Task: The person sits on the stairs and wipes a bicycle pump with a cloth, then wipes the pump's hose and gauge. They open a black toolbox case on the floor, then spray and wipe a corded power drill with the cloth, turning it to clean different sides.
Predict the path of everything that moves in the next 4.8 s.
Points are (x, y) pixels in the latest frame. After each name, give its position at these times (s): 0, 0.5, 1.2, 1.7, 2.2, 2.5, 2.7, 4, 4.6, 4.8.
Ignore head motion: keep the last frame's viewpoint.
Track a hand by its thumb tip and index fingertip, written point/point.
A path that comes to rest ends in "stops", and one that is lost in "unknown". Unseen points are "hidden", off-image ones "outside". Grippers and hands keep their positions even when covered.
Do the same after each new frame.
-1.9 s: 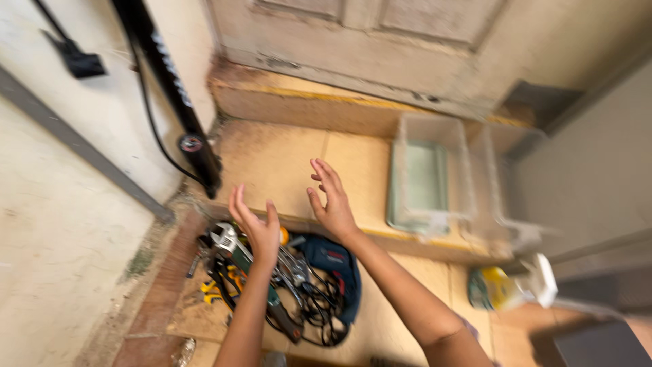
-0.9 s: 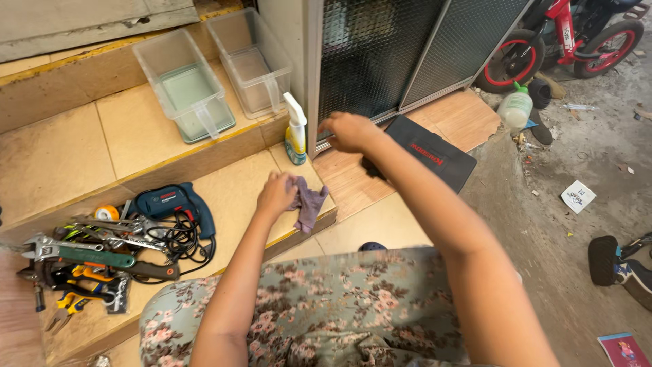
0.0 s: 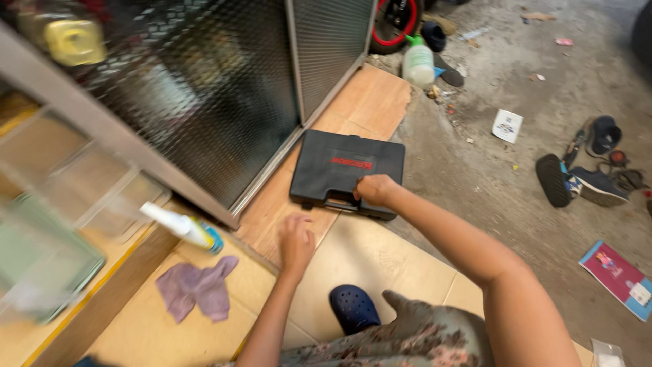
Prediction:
black plastic tool case: (347, 172) (363, 192) (371, 216) (375, 190) (370, 191) (368, 188) (374, 186) (358, 192) (354, 176) (354, 176)
left hand: (304, 233)/(307, 223) (327, 209)/(319, 203) (324, 215)/(323, 210) (341, 249)/(338, 234) (338, 250)/(332, 234) (332, 243)/(326, 228) (333, 242)/(326, 227) (322, 251)/(314, 245) (315, 220)/(306, 194) (279, 227)/(279, 194)
right hand: (365, 195)/(356, 199) (364, 218)/(362, 210) (378, 195)/(379, 187) (400, 130)/(400, 107) (401, 226)/(419, 215) (398, 225)/(411, 216) (399, 225)/(413, 216) (402, 221)/(413, 202) (390, 198)/(403, 176) (370, 180)/(375, 159)

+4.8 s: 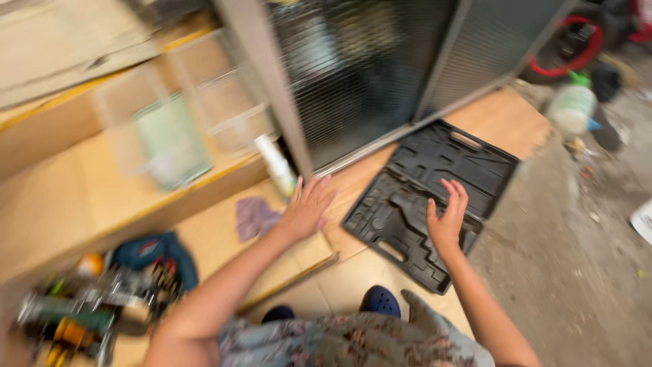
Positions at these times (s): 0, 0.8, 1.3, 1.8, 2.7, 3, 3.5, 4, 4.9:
blue corded power drill: (155, 253) (155, 253) (104, 300) (114, 295) (25, 305) outside outside (144, 280) (13, 356)
left hand: (326, 221)/(336, 188) outside (42, 345)/(29, 339) (67, 336)/(52, 330) (54, 342)/(36, 339) outside outside outside (41, 341)/(34, 340)
right hand: (432, 202)/(445, 182) outside (94, 309)/(92, 292) (98, 312)/(107, 316) (33, 336)/(42, 323) outside outside (179, 282)/(179, 286) (45, 283)/(57, 283)

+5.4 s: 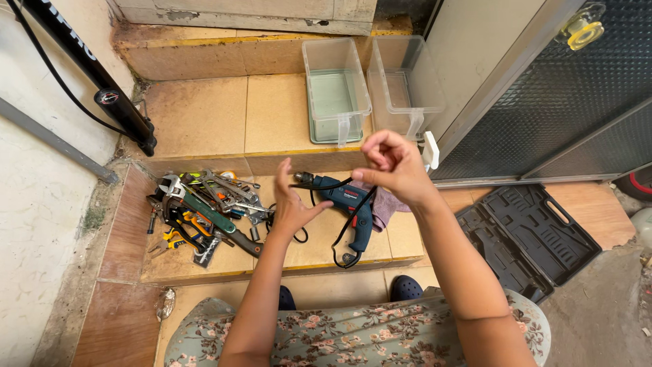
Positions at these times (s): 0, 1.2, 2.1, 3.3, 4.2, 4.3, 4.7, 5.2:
purple cloth: (387, 207) (387, 207) (387, 207) (387, 207) (387, 207) (381, 188) (385, 178) (395, 140)
yellow spray bottle with white trigger: (430, 153) (430, 153) (430, 153) (430, 153) (442, 178) (454, 182) (488, 209) (468, 201)
left hand: (322, 200)/(296, 177) (332, 194)/(334, 203) (276, 232)/(276, 220) (356, 203)/(348, 197) (382, 205)/(369, 191) (385, 209)/(372, 194) (386, 181)/(378, 174) (369, 130)/(370, 121)
right hand: (357, 178)/(367, 153) (484, 138)/(463, 134) (351, 201)/(335, 200) (410, 177)/(448, 164) (439, 146)/(441, 136) (451, 147)/(448, 140) (472, 176)/(467, 173) (451, 167)/(441, 170)

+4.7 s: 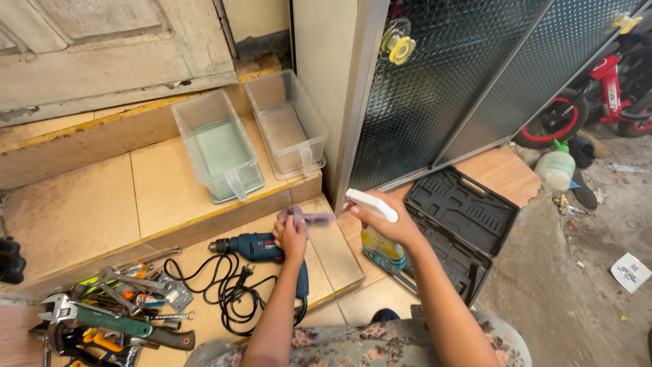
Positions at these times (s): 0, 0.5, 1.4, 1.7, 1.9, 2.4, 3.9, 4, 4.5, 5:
blue corded power drill: (261, 247) (261, 247) (261, 247) (261, 247) (261, 247) (261, 247) (246, 231) (236, 224) (210, 278) (230, 279)
purple cloth: (302, 217) (278, 191) (245, 237) (252, 233) (248, 234) (245, 230) (273, 258) (275, 257) (292, 290) (172, 271)
yellow spray bottle with white trigger: (379, 234) (355, 235) (352, 292) (346, 287) (330, 237) (303, 212) stops
left hand: (305, 220)/(295, 215) (249, 189)/(251, 178) (219, 237)/(227, 218) (224, 236)/(233, 218) (226, 234)/(232, 219) (224, 235)/(231, 220) (227, 234)/(239, 228) (211, 240)/(222, 228) (151, 293)/(185, 252) (199, 271)/(220, 240)
right hand: (352, 209)/(350, 205) (326, 209)/(322, 213) (301, 276)/(312, 277) (308, 266)/(312, 263) (311, 224)/(314, 199) (307, 208)/(335, 191) (272, 259)/(271, 246) (274, 254)/(274, 241) (307, 277)/(302, 268) (194, 271)/(183, 236)

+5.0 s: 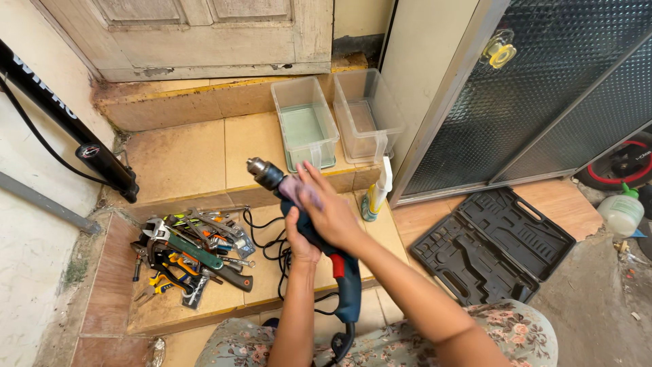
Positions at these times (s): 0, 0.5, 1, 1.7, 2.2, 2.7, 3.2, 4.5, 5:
blue corded power drill: (311, 224) (326, 227) (310, 216) (337, 232) (322, 215) (316, 209) (312, 219) (340, 229) (330, 228)
purple cloth: (296, 191) (296, 177) (317, 198) (312, 174) (350, 195) (378, 231) (350, 250) (332, 178) (369, 243)
left hand: (292, 209)/(307, 192) (300, 208)/(315, 194) (289, 205)/(305, 186) (315, 212)/(328, 196) (297, 218)/(305, 192) (263, 214)/(285, 176) (283, 196)/(321, 198) (310, 200)/(327, 193) (289, 209)/(328, 196)
right hand: (303, 200)/(300, 171) (307, 185)/(301, 160) (319, 203)/(313, 172) (319, 185)/(308, 164) (356, 194)/(350, 187) (355, 253)/(357, 213) (349, 258)/(349, 229) (344, 178)/(336, 168) (348, 268)/(367, 229)

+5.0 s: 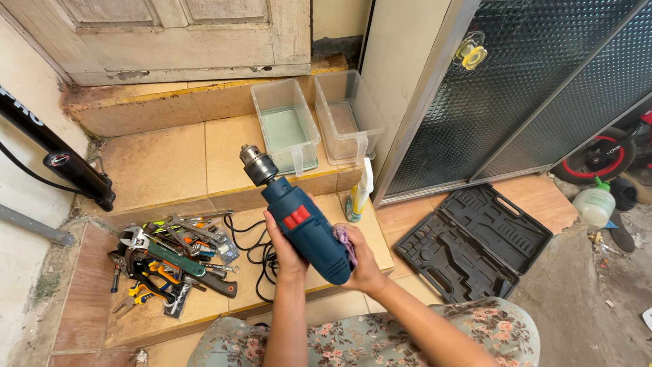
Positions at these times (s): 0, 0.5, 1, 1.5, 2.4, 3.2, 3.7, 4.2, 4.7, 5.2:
blue corded power drill: (306, 229) (289, 217) (265, 220) (266, 221) (271, 226) (266, 216) (268, 222) (268, 227) (268, 237) (287, 235)
purple cloth: (345, 243) (320, 238) (279, 235) (284, 228) (311, 187) (271, 202) (293, 233) (313, 241) (348, 182) (363, 233)
left hand: (263, 213)/(302, 198) (254, 192)/(282, 191) (233, 202)/(248, 198) (238, 211)/(241, 198) (225, 215)/(243, 197) (260, 207)/(270, 203) (242, 208)/(251, 195) (217, 224)/(240, 203) (200, 231)/(244, 203) (226, 234)/(263, 202)
right hand: (325, 269)/(342, 229) (292, 266)/(286, 242) (288, 236)/(285, 220) (290, 228)/(288, 210) (318, 203)/(313, 193) (281, 215)/(275, 199) (286, 252)/(286, 232) (305, 264)/(315, 236) (370, 179)/(333, 172) (353, 215)/(347, 211)

